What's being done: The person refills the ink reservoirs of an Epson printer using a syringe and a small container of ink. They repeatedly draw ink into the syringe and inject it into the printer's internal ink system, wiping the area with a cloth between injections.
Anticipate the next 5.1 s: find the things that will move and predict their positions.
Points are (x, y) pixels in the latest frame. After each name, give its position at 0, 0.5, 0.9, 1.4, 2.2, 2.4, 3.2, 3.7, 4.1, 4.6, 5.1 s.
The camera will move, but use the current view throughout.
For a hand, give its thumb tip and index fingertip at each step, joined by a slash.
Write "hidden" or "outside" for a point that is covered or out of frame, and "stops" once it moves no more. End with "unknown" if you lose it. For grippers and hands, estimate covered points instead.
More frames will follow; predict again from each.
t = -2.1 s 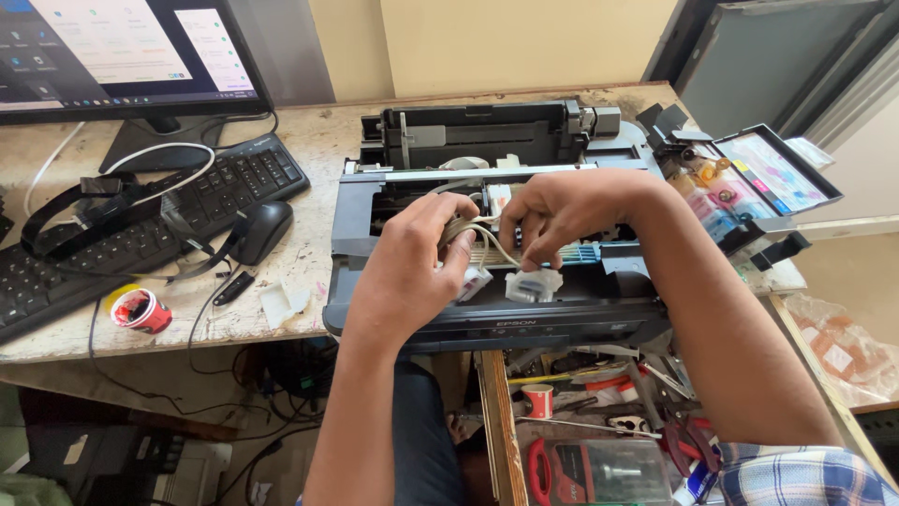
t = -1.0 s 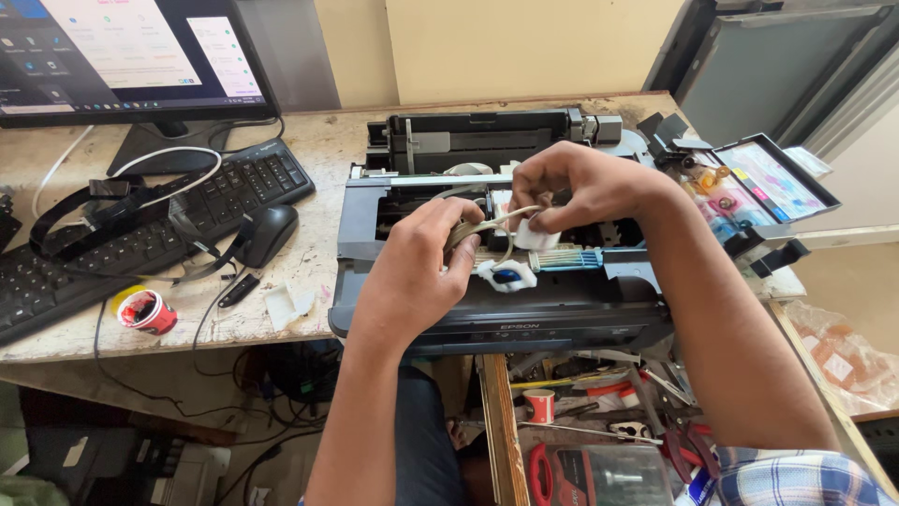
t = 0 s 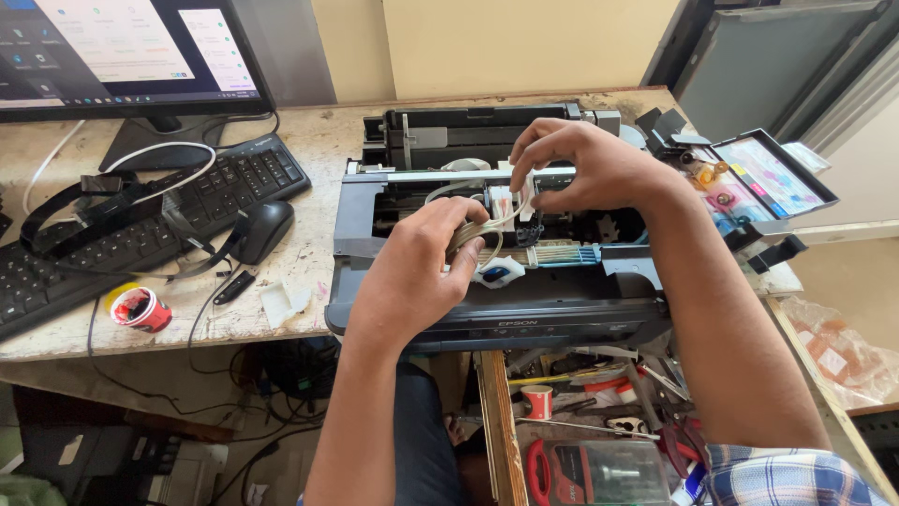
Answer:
white plastic ink damper: (527, 197) (519, 205) (519, 206) (517, 209) (509, 205) (521, 203) stops
white ink damper with blue ink: (499, 273) (498, 272) (498, 272) (496, 273) (493, 273) (491, 274) (489, 275) (495, 273) (495, 258) (496, 247) (497, 221)
bundle of ink tubes: (478, 231) (477, 232) (477, 232) (476, 233) (473, 229) (473, 230) (470, 225) (474, 221) (468, 217) (475, 213) (473, 203)
left hand: (480, 244)/(480, 219) (480, 244)/(478, 218) (478, 244)/(478, 218) (480, 246)/(479, 220) (475, 238)/(472, 213) (470, 235)/(467, 209) (468, 230)/(463, 208) (469, 228)/(462, 210) (468, 226)/(461, 208) (466, 230)/(458, 221) (472, 219)/(464, 234)
right hand: (537, 206)/(515, 193) (533, 214)/(513, 196) (529, 215)/(513, 188) (539, 197)/(516, 187) (528, 210)/(515, 203) (519, 231)/(511, 222) (514, 276)/(508, 253) (517, 260)/(516, 251) (516, 243)/(513, 238) (519, 230)/(515, 224) (516, 208)/(512, 202)

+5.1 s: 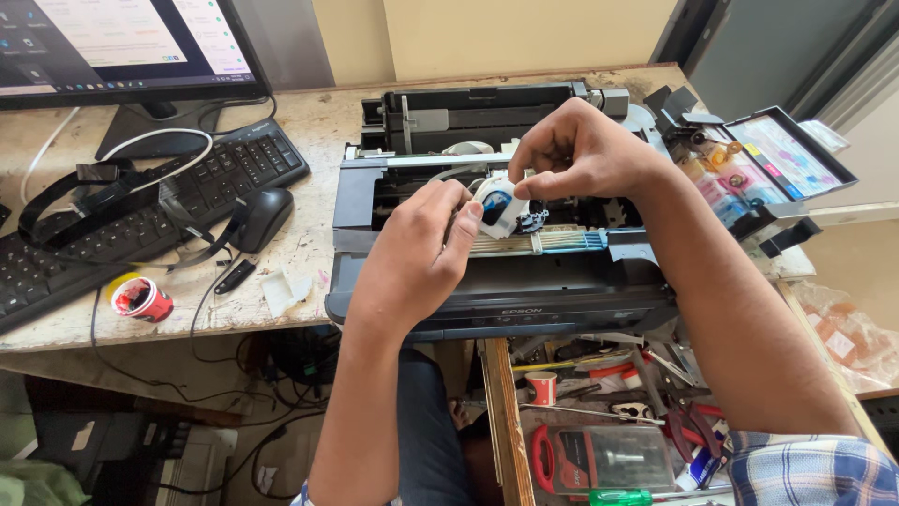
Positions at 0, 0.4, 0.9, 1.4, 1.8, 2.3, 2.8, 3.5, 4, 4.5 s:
white ink damper with blue ink: (500, 207) (498, 210) (504, 214) (509, 222) (512, 227) (515, 248) (511, 243) (495, 215) (491, 208) (487, 191)
bundle of ink tubes: (475, 188) (472, 190) (479, 192) (481, 193) (485, 199) (508, 212) (497, 210) (470, 186) (467, 182) (461, 177)
clear plastic syringe: hidden hidden hidden hidden hidden hidden (569, 415) (557, 248) (550, 242) (558, 226)
left hand: (474, 205)/(465, 221) (469, 204)/(464, 218) (478, 205)/(472, 216) (486, 207)/(480, 216) (490, 218)/(485, 218) (500, 239)/(496, 232) (492, 226)/(491, 227) (472, 198)/(468, 199) (467, 191)/(464, 196) (466, 196)/(460, 198)
right hand: (520, 193)/(516, 187) (517, 157)/(525, 163) (563, 149)/(590, 150) (536, 380)/(518, 341) (527, 367)/(517, 338) (533, 357)/(534, 354) (612, 427)/(611, 402) (580, 262)/(576, 233) (577, 256)/(574, 228) (583, 248)/(580, 220)

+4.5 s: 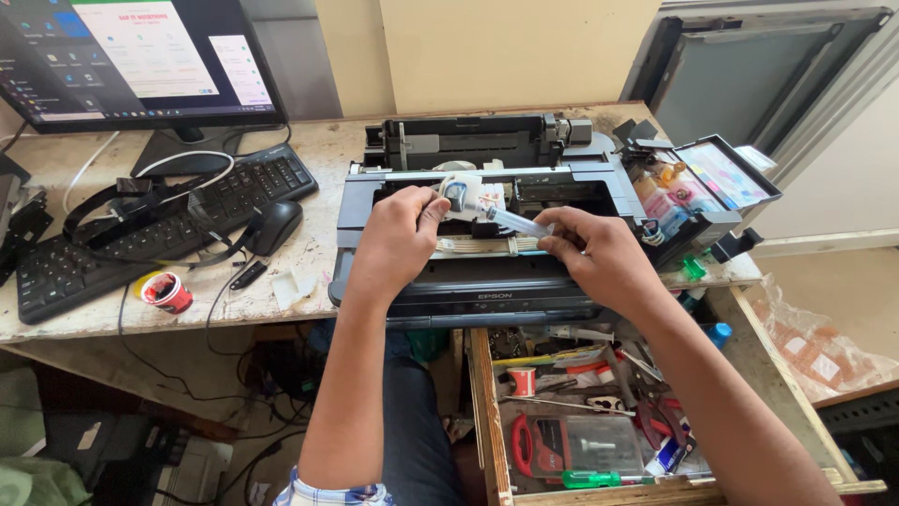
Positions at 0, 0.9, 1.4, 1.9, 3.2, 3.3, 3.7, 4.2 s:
right hand: (543, 242)/(541, 220) (539, 252)/(533, 231) (537, 254)/(530, 236) (537, 252)/(531, 231) stops

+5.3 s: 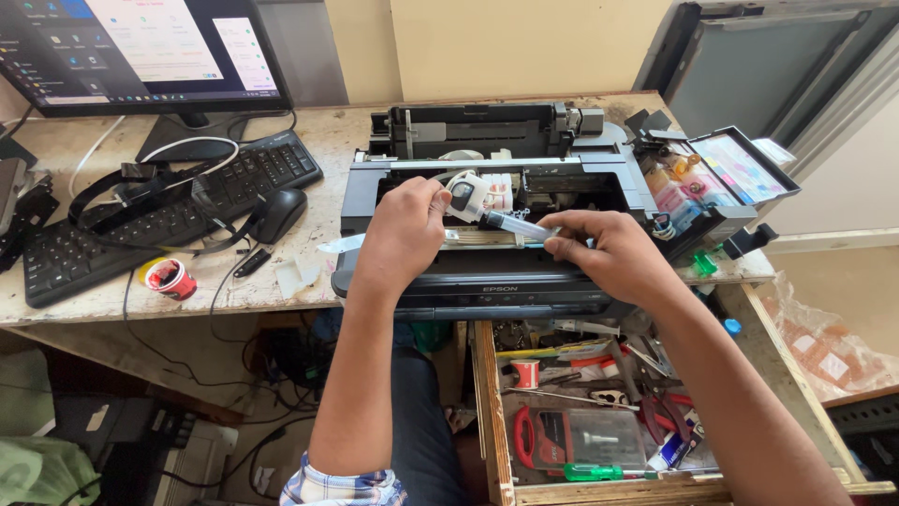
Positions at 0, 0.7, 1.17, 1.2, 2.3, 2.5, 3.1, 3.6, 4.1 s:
white ink damper with blue ink: (466, 195) (465, 195) (459, 191) (459, 191) (472, 207) (477, 205) (491, 199) stops
clear plastic syringe: (520, 226) (520, 226) (530, 222) (530, 220) (336, 108) (257, 126) (121, 231) (134, 246) (134, 246)
left hand: (446, 189)/(444, 198) (443, 187)/(443, 194) (436, 186)/(436, 196) (436, 186)/(437, 196) (450, 203)/(447, 212) (461, 215)/(463, 209) (483, 224)/(465, 200) (466, 215)/(461, 202) (467, 217)/(462, 205)
right hand: (547, 246)/(541, 225) (548, 246)/(540, 226) (551, 240)/(544, 224) (552, 239)/(545, 221) (365, 116)/(357, 85) (288, 130)/(272, 99) (109, 215)/(101, 212) (155, 227)/(108, 224) (149, 228)/(113, 223)

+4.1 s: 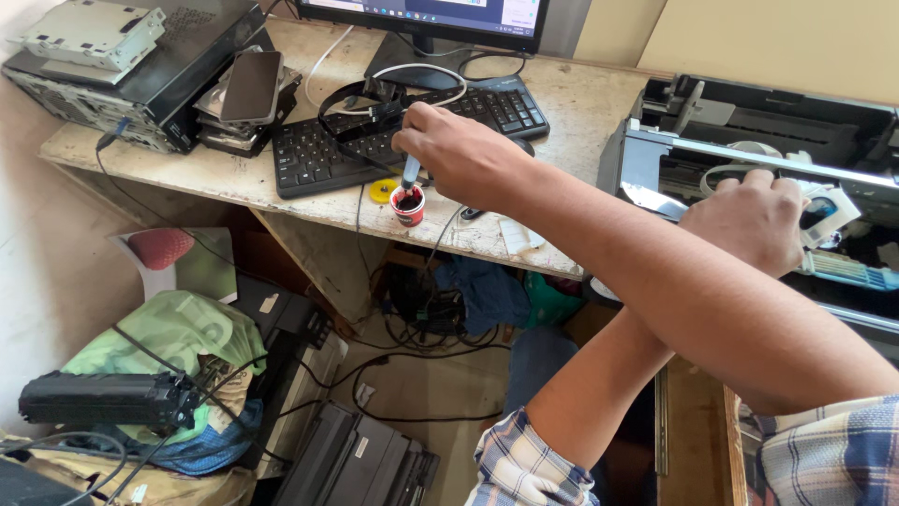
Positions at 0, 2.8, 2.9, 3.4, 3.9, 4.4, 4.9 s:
clear plastic syringe: (412, 166) (408, 180) (405, 176) (414, 175) (413, 175) (417, 178) (425, 179)
right hand: (433, 152)/(399, 138) (404, 166)/(395, 158) (406, 173)/(396, 163) (410, 169)/(403, 163) (427, 173)/(410, 172) (433, 180)/(418, 183) (424, 196)/(421, 177)

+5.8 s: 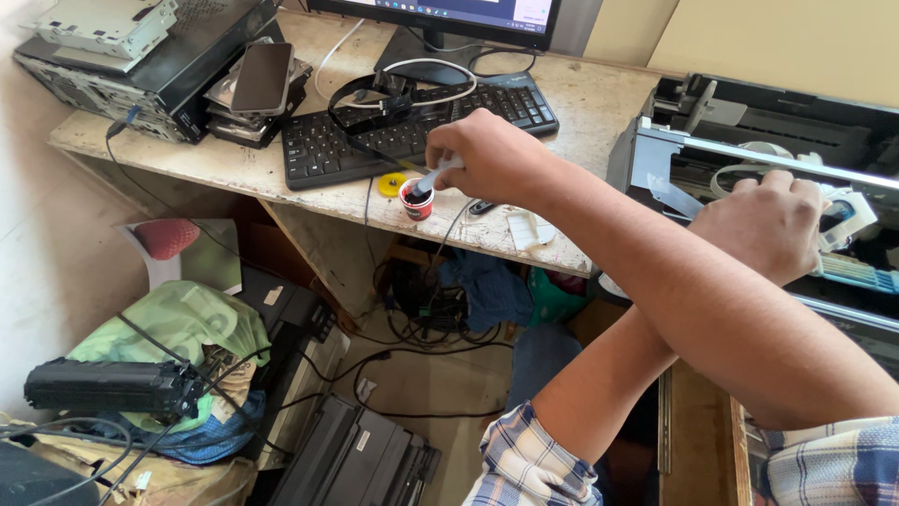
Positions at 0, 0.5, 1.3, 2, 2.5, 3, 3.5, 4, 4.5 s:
white ink damper with blue ink: (846, 216) (842, 215) (846, 215) (840, 220) (833, 216) (825, 212) (832, 213) (834, 216) (848, 217)
bundle of ink tubes: hidden hidden hidden hidden hidden (810, 185) (817, 185) (820, 191) (835, 186)
clear plastic syringe: (438, 173) (428, 169) (429, 182) (453, 130) (776, 161) (823, 404) (802, 392) (785, 382) (771, 375)
left hand: (810, 228)/(796, 209) (808, 231)/(795, 209) (812, 227)/(793, 209) (809, 232)/(791, 208) (813, 216)/(803, 182) (811, 195)/(783, 202) (817, 194)/(782, 204) (823, 196)/(792, 203) (833, 197)/(803, 206)
right hand: (437, 188)/(438, 167) (439, 185)/(444, 178) (441, 187)/(428, 185) (458, 158)/(454, 139) (835, 239)/(826, 207) (867, 439)/(833, 413) (794, 402)/(781, 382) (776, 360)/(774, 331) (774, 391)/(785, 350)

